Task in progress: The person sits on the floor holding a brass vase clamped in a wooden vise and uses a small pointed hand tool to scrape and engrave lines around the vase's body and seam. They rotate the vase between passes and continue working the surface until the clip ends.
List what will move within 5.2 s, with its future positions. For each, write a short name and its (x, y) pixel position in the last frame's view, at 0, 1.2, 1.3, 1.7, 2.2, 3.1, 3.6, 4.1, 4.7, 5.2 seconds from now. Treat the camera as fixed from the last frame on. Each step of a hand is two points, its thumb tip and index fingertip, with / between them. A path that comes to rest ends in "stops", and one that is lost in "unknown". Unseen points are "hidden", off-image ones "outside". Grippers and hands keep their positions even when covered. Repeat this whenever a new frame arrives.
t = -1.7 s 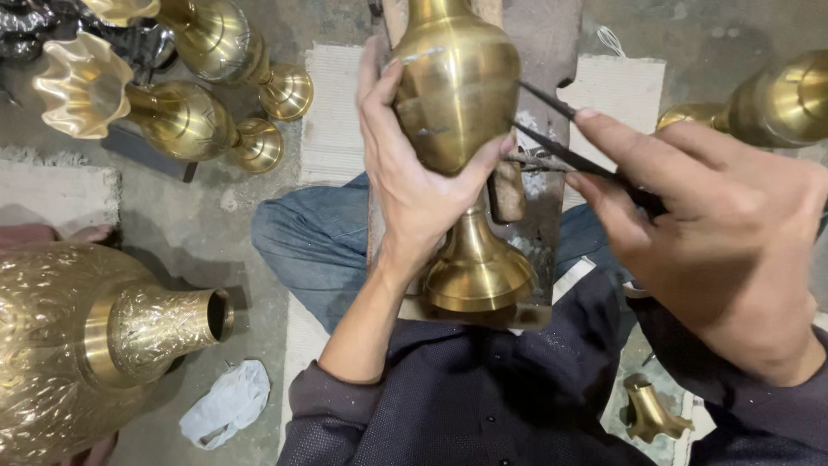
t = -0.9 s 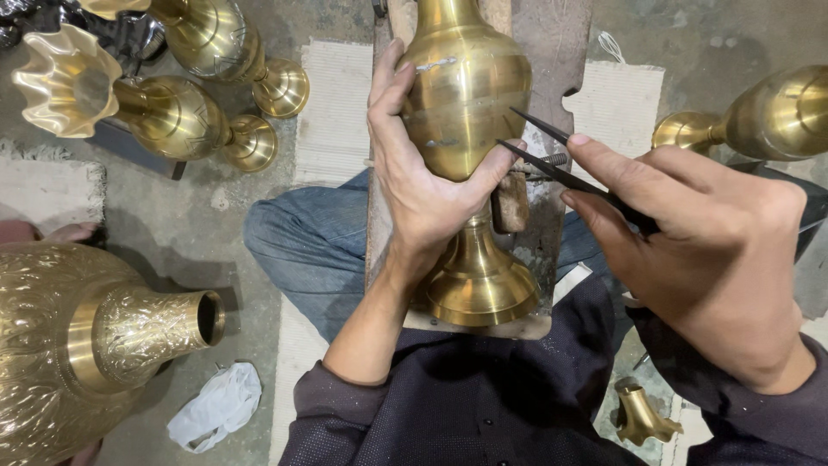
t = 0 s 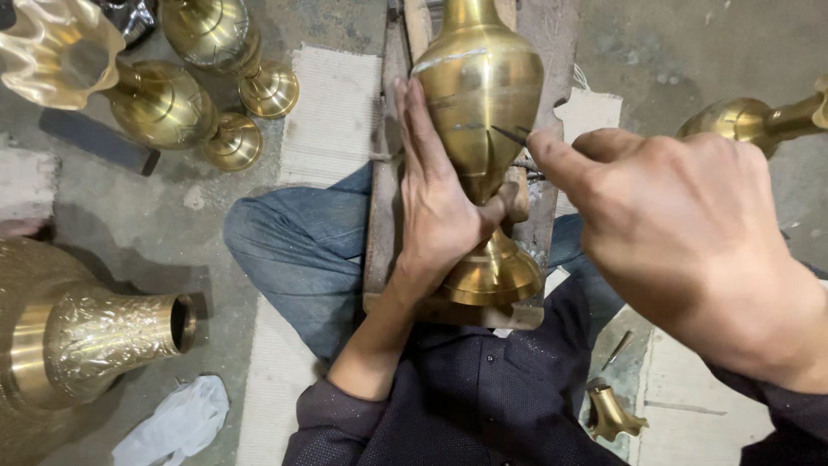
plain brass vase: (483, 145) (481, 142) (480, 141) (465, 147) (461, 149) (459, 147) (465, 148) (470, 148) (476, 145) (478, 144)
black metal divider compass: (533, 142) (585, 160) (577, 161) (565, 141) (544, 139) (560, 145) (622, 182) (602, 218) (599, 217) (575, 207)
left hand: (510, 187)/(403, 83) (510, 183)/(406, 82) (500, 190)/(402, 79) (487, 194)/(382, 89) (481, 195)/(380, 87) (475, 195)/(381, 87) (496, 187)/(385, 82) (495, 167)/(406, 60) (509, 155)/(418, 61) (515, 175)/(425, 72)
right hand: (613, 194)/(547, 130) (567, 185)/(558, 163) (565, 183)/(563, 136) (602, 159)/(542, 129) (591, 156)/(539, 138) (593, 152)/(542, 129) (617, 211)/(626, 157) (586, 246)/(593, 195) (592, 239)/(603, 195) (600, 205)/(609, 176)

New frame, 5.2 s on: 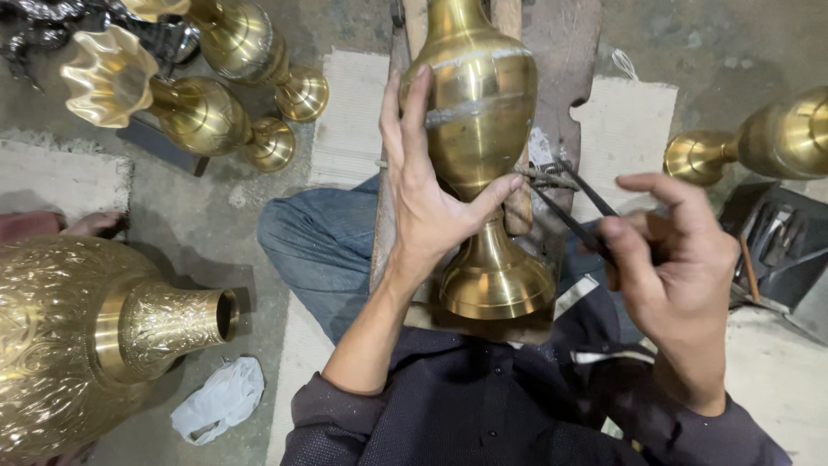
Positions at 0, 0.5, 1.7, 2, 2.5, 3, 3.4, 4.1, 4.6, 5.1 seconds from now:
black metal divider compass: (585, 220) (572, 213) (572, 215) (569, 212) (566, 183) (566, 182) (592, 171) (585, 171) (584, 171) (547, 180)
left hand: (521, 183)/(416, 83) (527, 179)/(418, 84) (524, 180)/(419, 85) (523, 180)/(420, 86) (520, 173)/(426, 87) (518, 170)/(425, 82) (520, 154)/(420, 78) (526, 151)/(426, 81) (523, 149)/(426, 80) (523, 187)/(397, 108)
right hand: (611, 219)/(625, 187) (555, 226)/(581, 188) (561, 225)/(579, 192) (560, 220)/(576, 187) (573, 207)/(567, 166) (571, 206)/(567, 165) (588, 193)/(595, 136) (577, 195)/(583, 145) (574, 197)/(583, 142) (582, 224)/(530, 172)

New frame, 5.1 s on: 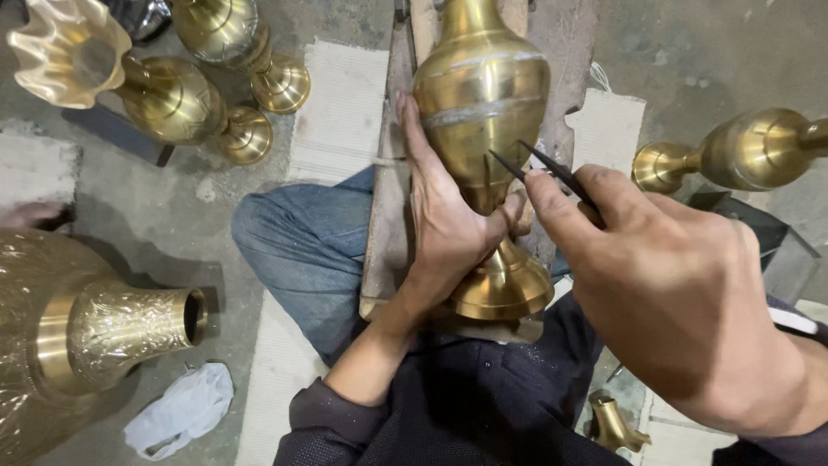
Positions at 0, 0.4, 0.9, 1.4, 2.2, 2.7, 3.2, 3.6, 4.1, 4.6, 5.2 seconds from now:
plain brass vase: (488, 150) (492, 149) (492, 149) (490, 148) (472, 156) (469, 158) (468, 153) (479, 151) (481, 150) stops
black metal divider compass: (559, 184) (553, 182) (546, 177) (564, 179) (565, 156) (550, 156) (561, 147) (637, 186) (637, 238) (610, 231) (588, 214)
left hand: (522, 190)/(402, 105) (527, 191)/(411, 104) (526, 189)/(410, 103) (524, 189)/(407, 94) (490, 200)/(392, 103) (495, 206)/(388, 106) (492, 199)/(388, 98) (511, 183)/(391, 86) (512, 179)/(389, 77) (520, 166)/(410, 77) (520, 171)/(414, 82)
right hand: (591, 227)/(544, 175) (569, 219)/(536, 166) (574, 220)/(536, 163) (551, 223)/(538, 180) (618, 178)/(552, 150) (602, 183)/(550, 159) (609, 160)/(558, 134) (629, 208)/(631, 158) (623, 261)/(645, 215) (610, 256)/(617, 209) (566, 231)/(601, 183)

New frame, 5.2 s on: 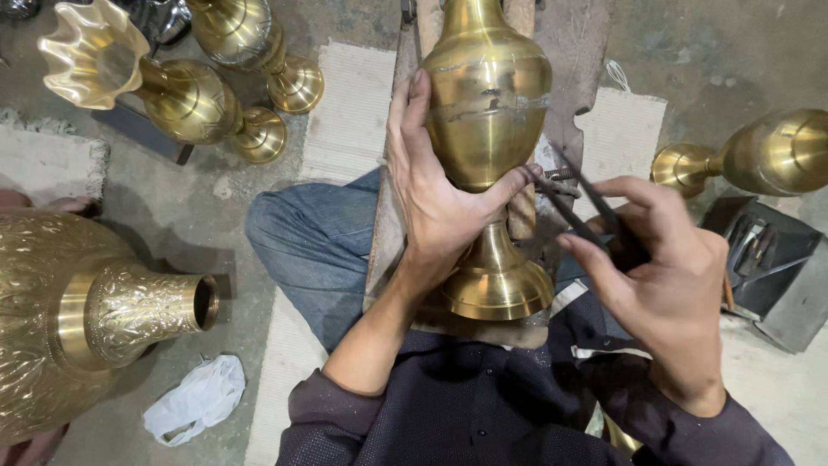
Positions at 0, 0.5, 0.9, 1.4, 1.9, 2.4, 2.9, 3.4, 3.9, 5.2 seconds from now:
black metal divider compass: (593, 217) (580, 215) (578, 214) (576, 201) (581, 186) (591, 193) (593, 176) (591, 177) (589, 168) (550, 172)
left hand: (525, 173)/(416, 83) (530, 171)/(415, 86) (529, 171)/(417, 82) (529, 172)/(419, 82) (529, 173)/(419, 85) (519, 169)/(409, 71) (535, 149)/(422, 73) (534, 150)/(424, 74) (536, 165)/(425, 64) (533, 196)/(411, 108)
right hand: (570, 235)/(607, 187) (568, 235)/(587, 183) (568, 238)/(586, 183) (570, 230)/(570, 174) (592, 223)/(572, 161) (591, 227)/(594, 157) (587, 210)/(598, 142) (591, 209)/(595, 146) (594, 203)/(584, 139) (584, 213)/(526, 163)

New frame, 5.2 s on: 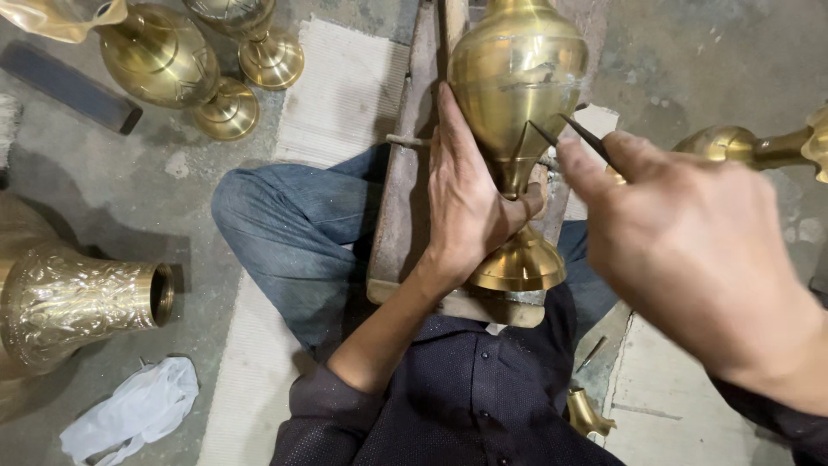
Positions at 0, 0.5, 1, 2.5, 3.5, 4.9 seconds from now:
plain brass vase: (516, 129) (505, 133) (492, 134) (494, 129) (502, 136) (499, 134)
black metal divider compass: (586, 149) (605, 147) (576, 133) (587, 124) (616, 248) (604, 232)
left hand: (540, 180)/(437, 83) (522, 191)/(428, 84) (509, 197)/(425, 84) (511, 188)/(422, 77) (526, 156)/(442, 45) (534, 164)/(418, 61)
right hand: (617, 187)/(562, 140) (606, 181)/(604, 135) (638, 156)/(572, 124) (628, 138)/(576, 106) (604, 266)/(624, 225) (626, 235)/(610, 212)

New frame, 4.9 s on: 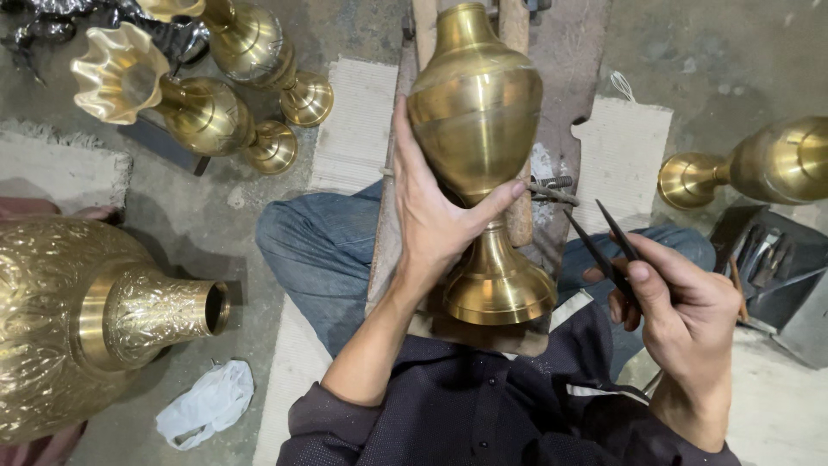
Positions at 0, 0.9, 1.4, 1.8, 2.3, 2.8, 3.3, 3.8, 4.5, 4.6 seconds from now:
black metal divider compass: (613, 256) (617, 267) (616, 265) (616, 266) (604, 238) (572, 217) (563, 211) (566, 192) (587, 178) (585, 176)
left hand: (520, 188)/(394, 99) (481, 191)/(402, 107) (495, 192)/(411, 99) (512, 184)/(398, 103) (528, 183)/(399, 90) (524, 180)/(402, 97) (527, 180)/(405, 98) (518, 181)/(405, 93) (524, 164)/(406, 74) (525, 157)/(411, 68)
right hand: (635, 260)/(623, 233) (634, 267)/(624, 245) (634, 268)/(621, 244) (635, 269)/(625, 247) (586, 253)/(624, 216) (557, 236)/(577, 192) (562, 230)/(572, 193) (573, 219)/(562, 179) (583, 203)/(591, 148) (584, 208)/(591, 153)

